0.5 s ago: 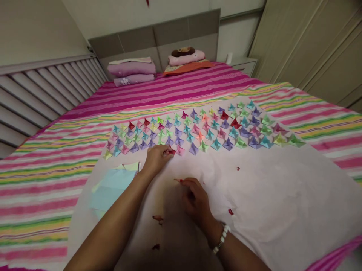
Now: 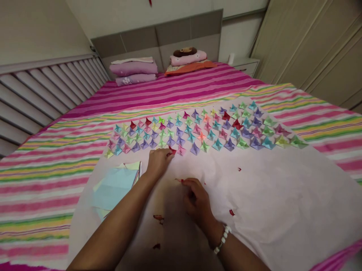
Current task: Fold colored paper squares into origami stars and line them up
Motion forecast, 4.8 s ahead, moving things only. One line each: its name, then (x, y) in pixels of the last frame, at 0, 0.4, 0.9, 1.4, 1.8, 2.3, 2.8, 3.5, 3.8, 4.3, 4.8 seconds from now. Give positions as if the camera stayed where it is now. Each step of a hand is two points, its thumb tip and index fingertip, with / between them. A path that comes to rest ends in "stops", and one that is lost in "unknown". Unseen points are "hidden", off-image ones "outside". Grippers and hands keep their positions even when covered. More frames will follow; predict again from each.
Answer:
left hand: (173, 154)/(172, 158) (170, 155)/(171, 160) (158, 150)/(159, 147) (162, 155)/(160, 155) (159, 157)/(161, 157) (154, 160)/(153, 156) (141, 183)/(143, 181) (172, 157)/(173, 156) (173, 156)/(173, 156) (128, 170)/(131, 168) (131, 204)/(122, 186)
right hand: (187, 195)/(181, 185) (187, 195)/(182, 185) (187, 196)/(182, 186) (187, 195)/(182, 186) (187, 195)/(181, 186) (187, 195)/(181, 187) (185, 193)/(181, 186) (185, 194)/(181, 188) (185, 194)/(181, 188) (186, 194)/(181, 188) (186, 195)/(181, 193)

